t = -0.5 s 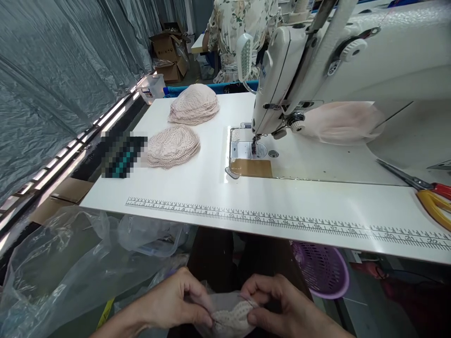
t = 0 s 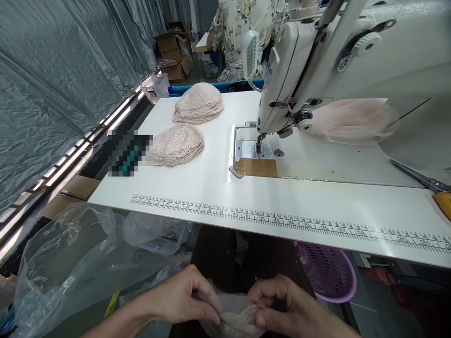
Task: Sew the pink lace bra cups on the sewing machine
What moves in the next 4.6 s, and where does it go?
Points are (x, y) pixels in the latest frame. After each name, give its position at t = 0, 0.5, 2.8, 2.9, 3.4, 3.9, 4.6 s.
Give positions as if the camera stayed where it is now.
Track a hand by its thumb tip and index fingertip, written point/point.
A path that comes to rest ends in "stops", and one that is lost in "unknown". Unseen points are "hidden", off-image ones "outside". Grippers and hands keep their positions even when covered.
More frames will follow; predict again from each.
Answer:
pink lace bra cup with sheer mesh lining: (237, 317) (238, 314) (239, 316) (243, 317) (239, 318) (241, 314) (241, 297)
left hand: (225, 329)/(227, 321) (225, 315)/(231, 312) (215, 333)/(230, 315) (219, 333)/(233, 315) (224, 326)/(231, 317) (225, 321)/(233, 311) (237, 299)/(234, 296)
right hand: (249, 318)/(247, 323) (254, 302)/(254, 310) unknown

